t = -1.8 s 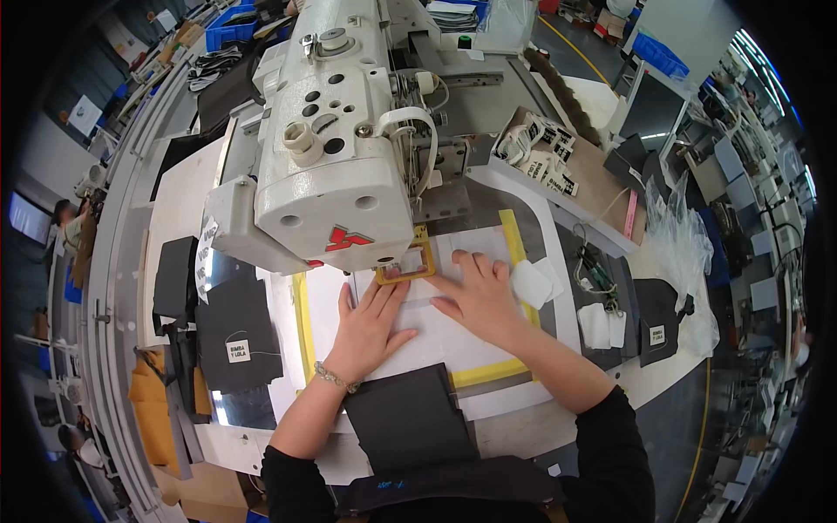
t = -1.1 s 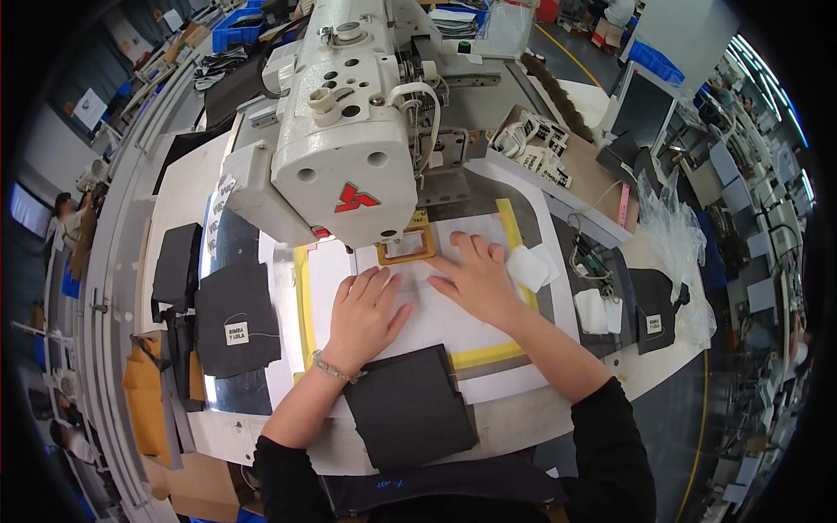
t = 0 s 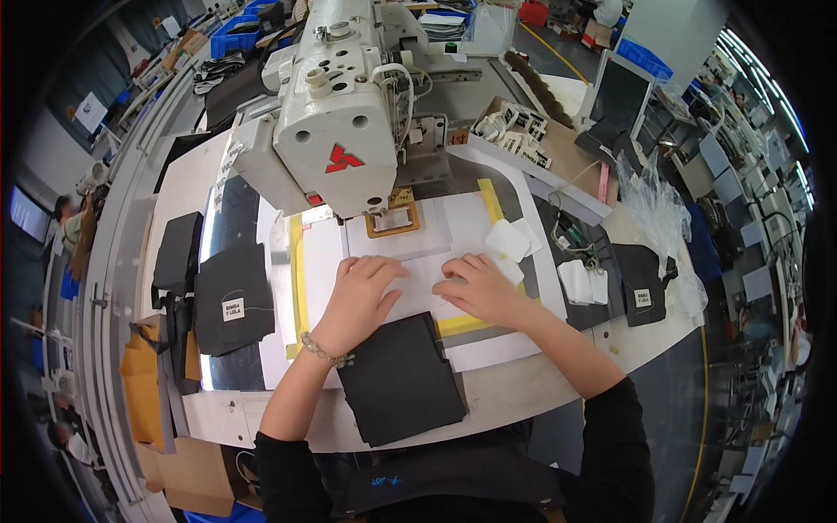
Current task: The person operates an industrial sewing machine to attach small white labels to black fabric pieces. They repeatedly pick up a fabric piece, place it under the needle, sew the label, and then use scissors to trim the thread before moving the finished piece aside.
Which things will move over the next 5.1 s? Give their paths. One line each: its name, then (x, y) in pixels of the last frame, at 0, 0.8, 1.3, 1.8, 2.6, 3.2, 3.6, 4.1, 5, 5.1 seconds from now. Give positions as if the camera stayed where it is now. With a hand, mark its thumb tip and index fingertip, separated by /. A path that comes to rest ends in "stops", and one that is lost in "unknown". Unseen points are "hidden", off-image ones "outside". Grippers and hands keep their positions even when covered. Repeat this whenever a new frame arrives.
black fabric piece: (400, 379) (405, 381) (407, 323) (483, 219) (461, 230) (405, 236) (395, 239) stops
left hand: (395, 294)/(405, 274) (400, 341)/(400, 338) (409, 306)/(415, 295) (459, 263)/(480, 232) (418, 280)/(434, 269) (366, 277)/(377, 261) (354, 283)/(353, 263) (354, 284)/(352, 267) (356, 283)/(352, 276) (357, 284)/(351, 278)
right hand: (448, 301)/(440, 295) (470, 325)/(466, 319) (447, 357)/(419, 335) (502, 231)/(506, 195) (496, 258)/(498, 199) (444, 268)/(429, 246) (441, 271)/(425, 250) (437, 275)/(424, 246) (443, 264)/(436, 242) (444, 261)/(439, 242)

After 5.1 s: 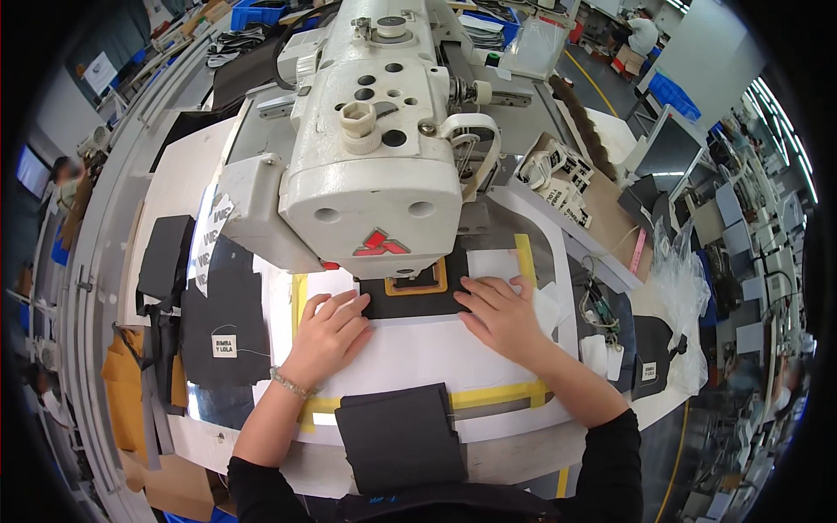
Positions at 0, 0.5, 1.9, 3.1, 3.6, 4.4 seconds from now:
right hand: (464, 318)/(463, 297) (464, 312)/(460, 288) (459, 329)/(464, 311) (464, 316)/(466, 284) (578, 260)/(577, 249) (574, 226)/(578, 223)

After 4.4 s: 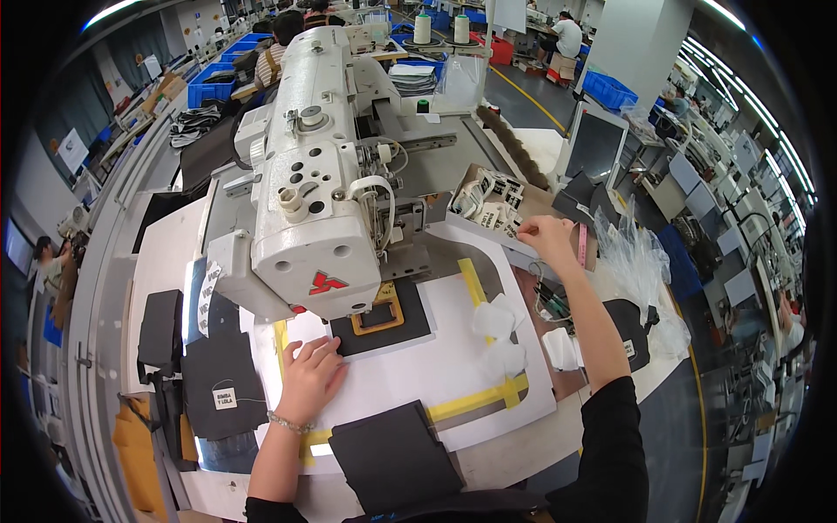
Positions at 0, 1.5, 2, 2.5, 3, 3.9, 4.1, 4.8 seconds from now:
small white printed label: (518, 229) (385, 337) (378, 321) stops
left hand: (341, 369)/(338, 365) (375, 348)/(377, 343) (376, 348)/(377, 332) (394, 364)/(379, 332) (394, 363)/(378, 323) (373, 358)/(344, 319) (378, 357)/(347, 317) (365, 353)/(342, 315)
right hand: (518, 239)/(522, 236) (396, 344)/(392, 337) (394, 328)/(393, 321) (392, 331)/(389, 319) (409, 340)/(394, 328) (396, 348)/(373, 322) stops

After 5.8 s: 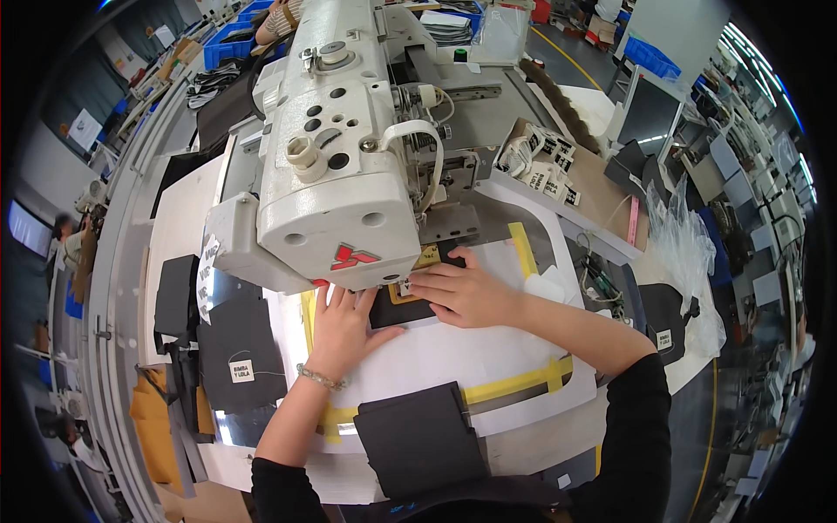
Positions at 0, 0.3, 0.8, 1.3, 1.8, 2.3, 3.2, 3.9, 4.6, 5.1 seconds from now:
black fabric piece: (408, 294) (405, 288) (403, 279) (405, 279) (387, 295) (394, 299) (394, 300) (395, 302) (392, 285) (386, 286)
small white printed label: (408, 286) (411, 283) (397, 286) (383, 289) (370, 292) (371, 290) (371, 292) (388, 291) (393, 291) (396, 291)
left hand: (400, 332)/(373, 280) (397, 327)/(371, 275) (395, 317)/(369, 271) (399, 318)/(368, 277) (375, 333)/(346, 293) (374, 313)/(377, 298) (381, 312)/(388, 295) (379, 311)/(387, 299) (373, 295)/(374, 284) (352, 312)/(337, 289)
right hand: (433, 307)/(415, 292) (429, 300)/(410, 287) (427, 290)/(408, 276) (443, 304)/(425, 287) (429, 322)/(418, 310) (431, 322)/(420, 309) (426, 318)/(418, 302) (424, 320)/(413, 304) (427, 305)/(416, 296) (430, 302)/(419, 294)

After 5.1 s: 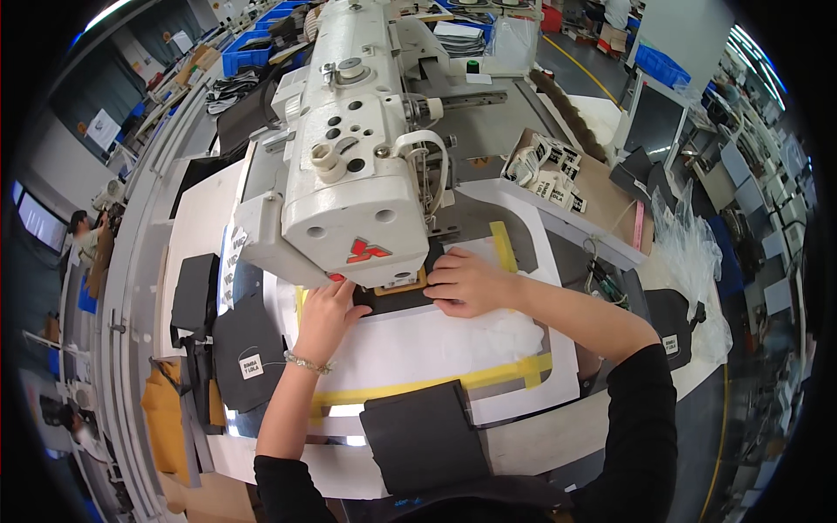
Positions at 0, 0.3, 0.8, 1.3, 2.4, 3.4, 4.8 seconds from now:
black fabric piece: (399, 288) (418, 290) (421, 282) (411, 327) (374, 343) (361, 371) (379, 368)
small white printed label: (399, 280) (399, 280) (411, 289) (408, 356) hidden (375, 385) hidden
black thread scissors: (607, 286) (607, 286) (607, 286) (607, 286) (623, 256) hidden (443, 311)
left hand: (365, 311)/(352, 290) (382, 319)/(382, 296) (402, 309)/(391, 314) (382, 381)/(389, 368) (329, 364)/(330, 360) (357, 403)/(366, 400) (339, 363)/(339, 355)
right hand: (441, 304)/(430, 295) (475, 309)/(467, 299) (468, 300)/(466, 286) (475, 356)/(464, 345) (626, 260)/(623, 241) (756, 297)/(772, 270) (458, 312)/(446, 293)

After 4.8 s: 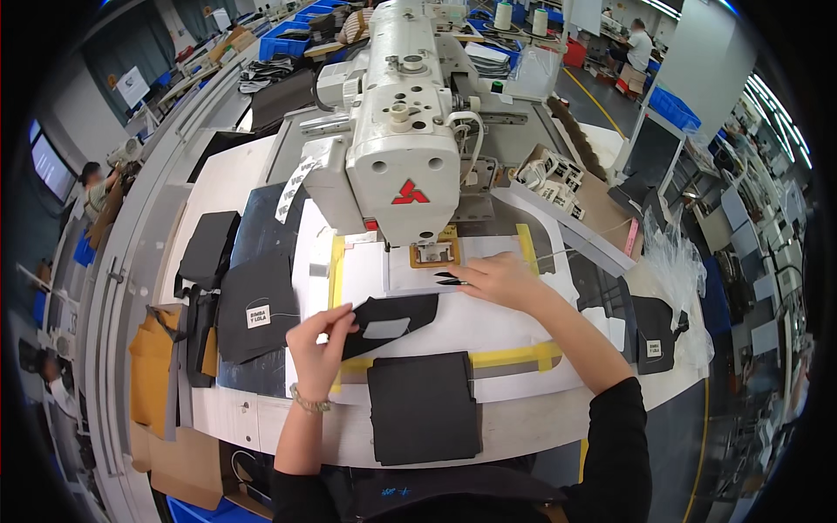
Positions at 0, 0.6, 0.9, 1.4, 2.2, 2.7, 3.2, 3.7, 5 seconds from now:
black fabric piece: (388, 322) (266, 282) (261, 307) stops
small white printed label: hidden (265, 302) (262, 321) stops
black thread scissors: (452, 278) (543, 260) (566, 258) (594, 269) stops
white backing sheet: hidden hidden hidden (531, 327) (480, 327) (460, 320) (456, 324) (458, 326) (454, 330)
left hand: (349, 317)/(351, 309) (224, 302)/(228, 311) (241, 333)/(227, 319) (311, 308)/(305, 284) (474, 320)/(475, 305) (452, 314)/(456, 298) (450, 321)/(455, 311) (439, 331)/(447, 308) (443, 324)/(449, 306)
right hand: (462, 290)/(453, 271) (542, 272)/(541, 249) (567, 270)/(569, 247) (595, 278)/(602, 260) (508, 326)/(512, 308) (504, 338)/(504, 322) (478, 323)/(473, 310) (469, 318)/(474, 326) (466, 321)/(469, 326)

